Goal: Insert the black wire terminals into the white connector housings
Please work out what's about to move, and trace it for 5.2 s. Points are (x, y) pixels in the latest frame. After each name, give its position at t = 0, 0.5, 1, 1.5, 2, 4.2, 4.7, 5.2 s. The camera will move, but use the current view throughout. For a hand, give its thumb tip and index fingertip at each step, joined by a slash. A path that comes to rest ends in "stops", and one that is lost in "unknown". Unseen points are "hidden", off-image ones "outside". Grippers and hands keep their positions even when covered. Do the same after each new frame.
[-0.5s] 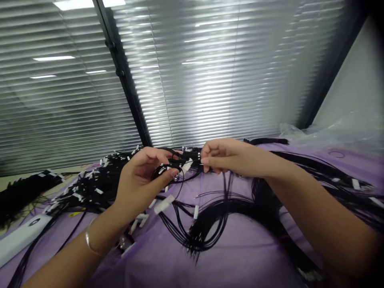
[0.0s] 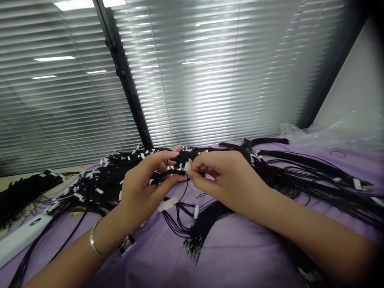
black wire harness with white connectors: (187, 168) (179, 159) (173, 156) (174, 156) (180, 163) hidden (205, 214) (212, 193)
left hand: (180, 177)/(174, 156) (170, 170)/(175, 168) (163, 169)/(165, 170) (158, 165)/(163, 165) (166, 171)/(176, 176) unknown
right hand: (194, 173)/(195, 179) (187, 169)/(193, 166) (177, 179)/(187, 188) (190, 163)/(184, 164) (191, 167)/(182, 168) unknown

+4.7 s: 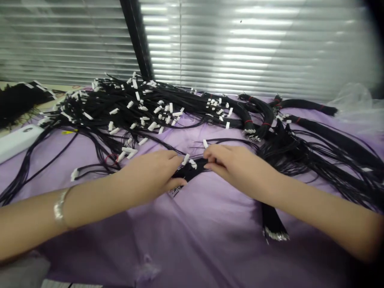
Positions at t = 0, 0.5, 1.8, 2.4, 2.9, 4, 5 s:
black wire harness with white connectors: (191, 164) (206, 146) (201, 156) (206, 154) (205, 156) (207, 150) (206, 153)
left hand: (185, 185)/(183, 170) (203, 157)/(207, 151) (197, 170)/(208, 151) (200, 170)/(204, 154) (205, 176)/(207, 162) (201, 157)/(199, 163) (203, 163)/(205, 165)

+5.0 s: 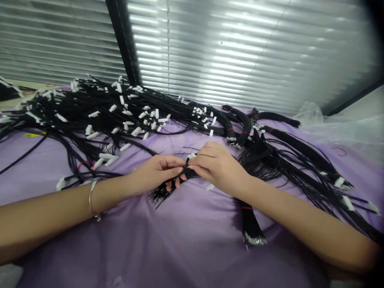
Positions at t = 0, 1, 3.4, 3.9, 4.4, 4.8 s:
black wire harness with white connectors: (190, 159) (187, 151) hidden (131, 116) (139, 201) (245, 153)
left hand: (186, 170)/(189, 172) (183, 162)/(182, 161) unknown
right hand: (190, 167)/(190, 169) (204, 162)/(201, 157) unknown

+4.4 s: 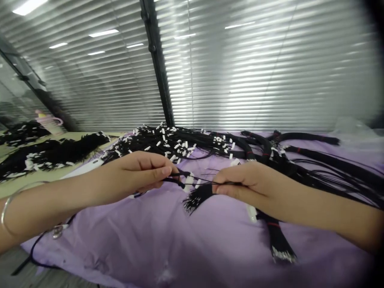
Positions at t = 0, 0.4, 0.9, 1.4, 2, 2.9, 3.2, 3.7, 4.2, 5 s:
black wire harness with white connectors: (190, 182) (241, 164) (238, 183) (240, 179) (237, 169) (243, 159) (248, 166) (244, 165) (266, 150) (270, 150)
left hand: (180, 170)/(181, 178) (227, 160)/(236, 160) (221, 171)/(232, 163) (218, 173)/(202, 175) (195, 176)/(187, 181) (192, 175)/(184, 182) (205, 194)/(195, 204) (213, 178)/(205, 166) (187, 162)/(185, 160) (173, 146)/(173, 150)
right hand: (215, 186)/(221, 198) (250, 171)/(250, 154) (239, 176)/(236, 177) (231, 175)/(229, 175) (255, 141)/(259, 149) (282, 105)/(298, 122) (288, 102)/(273, 136) (296, 117)/(268, 154) (362, 84)/(353, 113) (316, 124)/(338, 129)

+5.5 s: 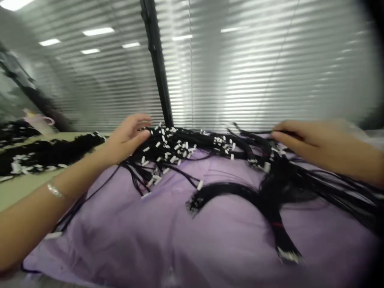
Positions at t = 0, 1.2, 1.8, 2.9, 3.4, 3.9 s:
black wire harness with white connectors: (249, 140) (206, 168) (200, 158) (204, 166) (205, 170) (205, 169)
left hand: (153, 139)/(155, 122) (193, 172)/(192, 173) (190, 155)/(189, 157) (199, 168)/(199, 166) (200, 169)/(203, 166) (199, 169)/(200, 167)
right hand: (264, 141)/(266, 148) (235, 169)/(233, 155) (219, 184)/(214, 181) (208, 189)/(210, 192) (207, 202)/(208, 208) (204, 193)/(202, 193)

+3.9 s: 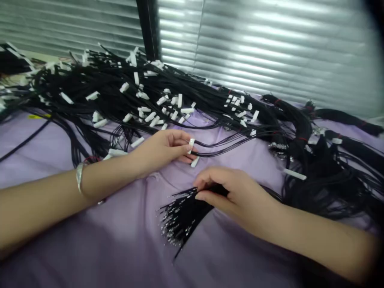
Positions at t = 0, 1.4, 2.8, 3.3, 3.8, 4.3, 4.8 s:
black wire harness with white connectors: (205, 149) (208, 157) (196, 175) stops
left hand: (196, 148)/(196, 144) (201, 161)/(206, 149) (198, 182)/(197, 174) stops
right hand: (198, 195)/(196, 195) (206, 189)/(197, 196) (206, 183)/(211, 194) (206, 183)/(208, 191) (207, 184)/(209, 194) (205, 186)/(207, 194) (202, 184)/(204, 193)

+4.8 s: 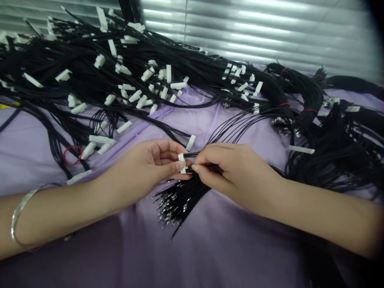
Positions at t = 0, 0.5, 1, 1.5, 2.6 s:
black wire harness with white connectors: (190, 157) (191, 156) (191, 155) (190, 151) (190, 142)
left hand: (192, 163)/(189, 157) (193, 163)/(190, 157) (191, 163)/(188, 155) (196, 163)/(189, 152) (191, 152)/(187, 146)
right hand: (198, 167)/(201, 176) (199, 165)/(203, 175) (195, 162)/(197, 169) (196, 158)/(194, 168) (205, 169)/(191, 166)

